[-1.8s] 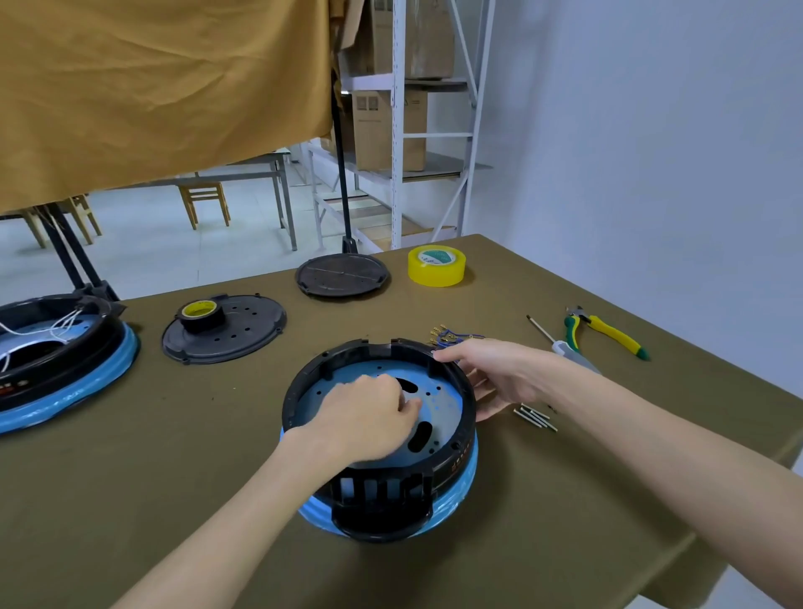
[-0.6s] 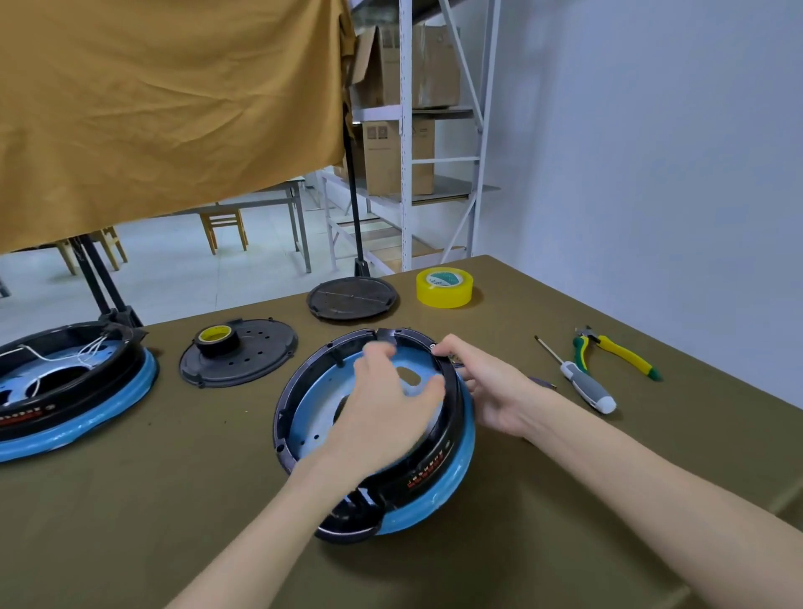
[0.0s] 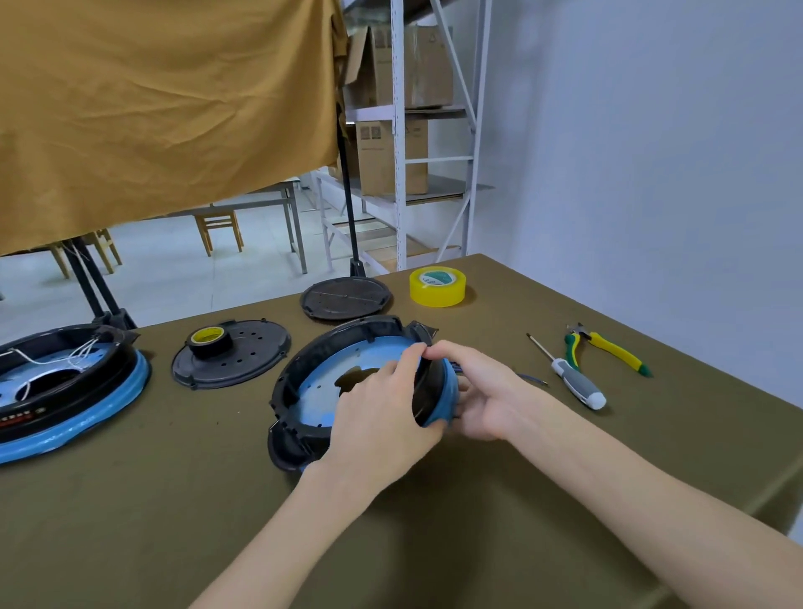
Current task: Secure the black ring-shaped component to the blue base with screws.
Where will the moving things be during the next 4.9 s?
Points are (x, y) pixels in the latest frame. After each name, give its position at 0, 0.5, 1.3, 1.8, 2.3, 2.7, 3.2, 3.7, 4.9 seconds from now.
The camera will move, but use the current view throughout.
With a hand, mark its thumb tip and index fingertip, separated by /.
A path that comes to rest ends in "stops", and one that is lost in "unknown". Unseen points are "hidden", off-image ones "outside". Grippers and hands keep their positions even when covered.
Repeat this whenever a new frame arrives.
blue round base with black ring: (364, 399) (361, 399) (338, 359) (402, 427) (425, 452) (422, 457) (404, 449) (407, 449) (425, 459)
left hand: (448, 408)/(422, 327) (439, 422)/(423, 330) (382, 323)/(341, 277) (338, 360)/(347, 359) (357, 401)/(375, 399) (354, 419)/(369, 423) (339, 418)/(350, 413) (338, 410)/(352, 413) (348, 418)/(359, 419)
right hand: (417, 361)/(427, 366) (430, 356)/(424, 379) (387, 281)/(367, 288) (387, 354)/(348, 341) (389, 398)/(368, 390) (400, 400)/(388, 378) (512, 416)/(515, 419) (521, 443)/(526, 442) (362, 373)/(361, 376)

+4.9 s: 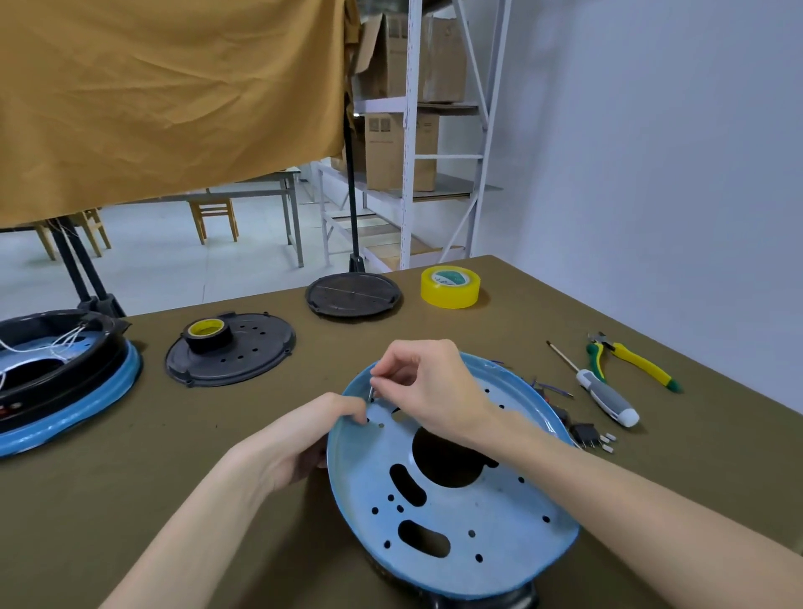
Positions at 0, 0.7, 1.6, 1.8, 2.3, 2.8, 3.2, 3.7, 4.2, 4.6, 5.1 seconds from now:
blue round base with black ring: (452, 477) (454, 478) (458, 481) (460, 481) (469, 482) (469, 476) (466, 474) (464, 476) (461, 475) (451, 468) (446, 463)
gray and white screwdriver: (598, 388) (598, 388) (598, 388) (598, 388) (598, 388) (598, 388) (598, 388) (598, 388) (598, 388) (598, 388) (589, 375)
long silver screw: (373, 390) (371, 395) (369, 399) (373, 408) hidden hidden hidden hidden hidden (374, 395) (374, 395)
left hand: (368, 428)/(377, 429) (364, 434)/(376, 437) (371, 434)/(383, 437) (387, 422)/(393, 424) (376, 402)/(385, 415) (379, 401)/(392, 414) (385, 397)/(395, 412) (382, 386)/(397, 406) (383, 396)/(392, 411) (363, 423)/(380, 425) (385, 409)/(383, 421)
right hand: (382, 379)/(381, 382) (385, 379)/(377, 366) (381, 389)/(371, 394) (385, 400)/(363, 411) (382, 405)/(374, 403) (384, 401)/(382, 402) (377, 392)/(382, 394) (376, 394)/(377, 395) (370, 392)/(372, 397) (439, 362)/(442, 368) (593, 393)/(598, 370)

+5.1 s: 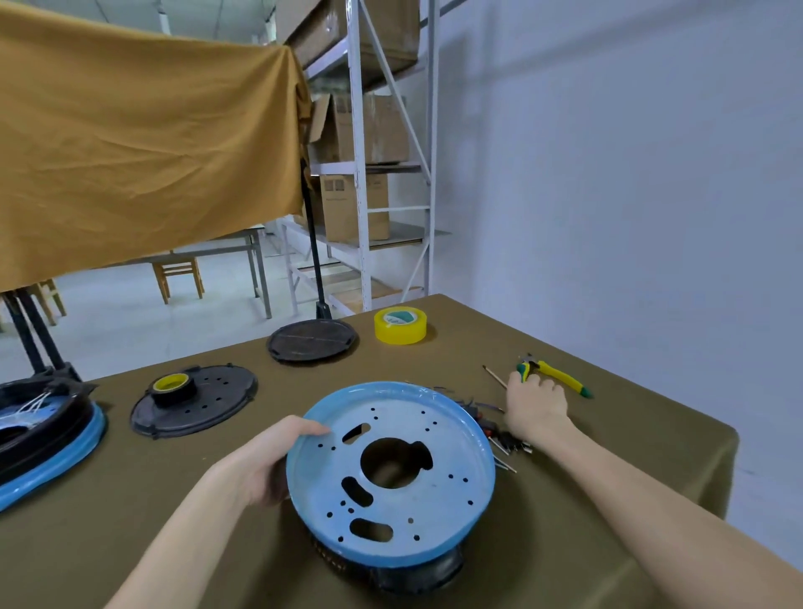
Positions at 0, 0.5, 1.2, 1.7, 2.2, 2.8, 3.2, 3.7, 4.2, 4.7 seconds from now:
blue round base with black ring: (390, 477) (393, 479) (400, 478) (401, 479) (400, 478) (401, 478) (402, 479) (397, 474) (393, 478) (405, 485)
gray and white screwdriver: (512, 389) (441, 307) (352, 337) (347, 334) (351, 333) (328, 334) (330, 339) (330, 340) (336, 353) (316, 350)
left hand: (334, 434)/(334, 447) (334, 433)/(335, 444) (323, 423)/(340, 432) (325, 426)/(342, 435) (325, 425)/(343, 434) (325, 427)/(342, 435) (328, 425)/(340, 437) (321, 399)/(344, 425) (317, 407)/(337, 432) (322, 421)/(335, 455)
right hand: (518, 405)/(521, 385) (441, 295)/(465, 282) (350, 319)/(363, 294) (345, 316)/(357, 291) (348, 314)/(361, 290) (315, 320)/(334, 300) (310, 323)/(323, 308) (330, 329)/(320, 315) (314, 339)/(331, 319) (302, 332)/(306, 310)

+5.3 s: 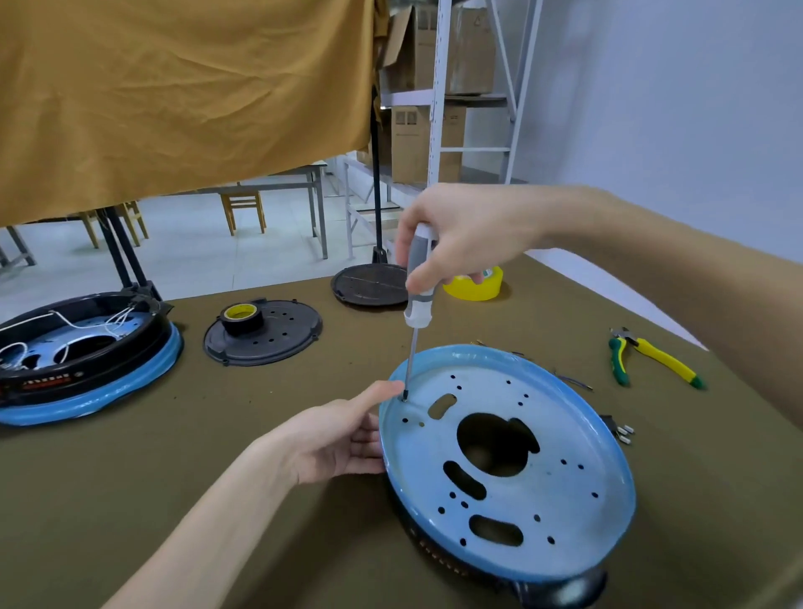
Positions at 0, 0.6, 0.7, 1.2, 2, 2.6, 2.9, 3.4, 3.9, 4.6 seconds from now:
blue round base with black ring: (504, 465) (501, 429) (501, 431) (493, 430) stops
gray and white screwdriver: (420, 293) (427, 317) (429, 319) (426, 321) (417, 324) (421, 324) (416, 326) (422, 323) stops
left hand: (407, 391)/(408, 428) (410, 406)/(406, 451) (409, 407)/(407, 451) (397, 411)/(395, 451) (398, 414)/(395, 453) (400, 416)/(397, 453) (400, 415)/(399, 453) stops
right hand: (398, 280)/(409, 265) (401, 297)/(409, 268) (410, 304)/(408, 270) (400, 286)/(424, 279) (388, 294)/(403, 282) (395, 305)/(403, 278) (396, 309)/(401, 292) (397, 297)/(403, 280) (402, 291)/(428, 287) (394, 306)/(407, 283)

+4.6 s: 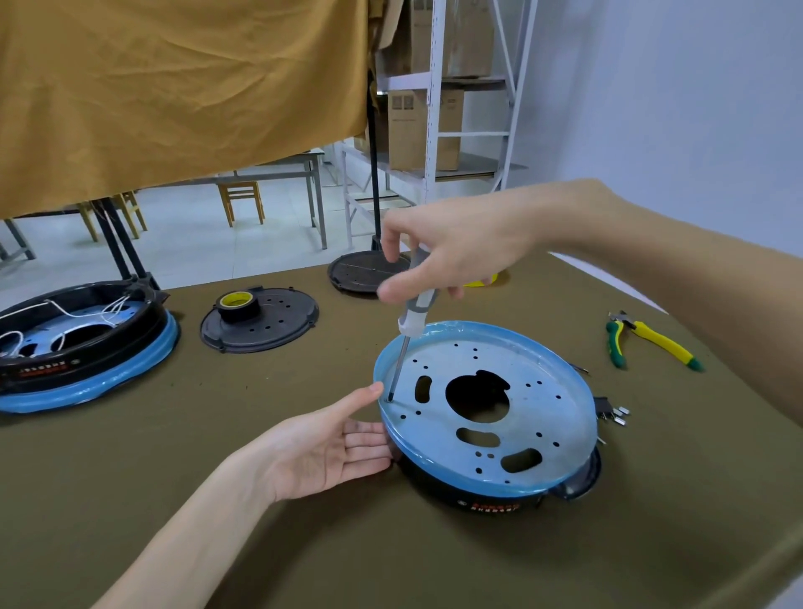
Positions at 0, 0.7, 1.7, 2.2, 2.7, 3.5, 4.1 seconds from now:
right hand: (384, 287)/(398, 264) (399, 295)/(397, 271) (384, 284)/(418, 281) (401, 294)/(412, 282) (390, 294)/(399, 276) (393, 303)/(410, 279) (384, 299)/(410, 285)

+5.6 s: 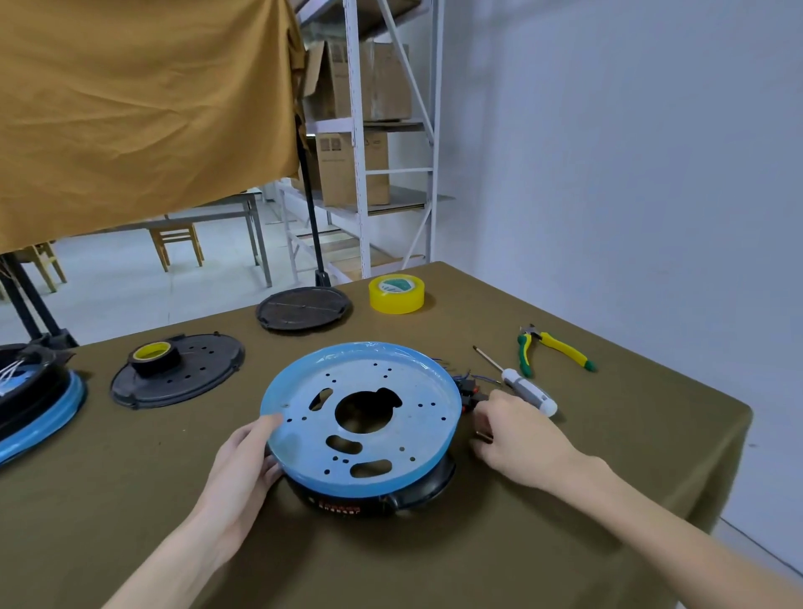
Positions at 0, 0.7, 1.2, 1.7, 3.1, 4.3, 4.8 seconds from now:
blue round base with black ring: (361, 423) (361, 426) (355, 411) (318, 355) (348, 421) (361, 424) (363, 420)
small white wire connector: hidden hidden hidden hidden (523, 420) (417, 379) (373, 430)
left hand: (280, 419)/(288, 420) (363, 518)/(354, 474) (363, 476)/(354, 454) (334, 418)/(281, 358) (390, 457)/(395, 423) (372, 459)/(376, 442) (370, 456)/(369, 443)
right hand: (472, 435)/(484, 436) (488, 414)/(489, 417) (432, 369)/(424, 391) (361, 262)/(356, 289) (531, 415)/(522, 414) (420, 378)/(412, 372) (392, 434)/(379, 425)

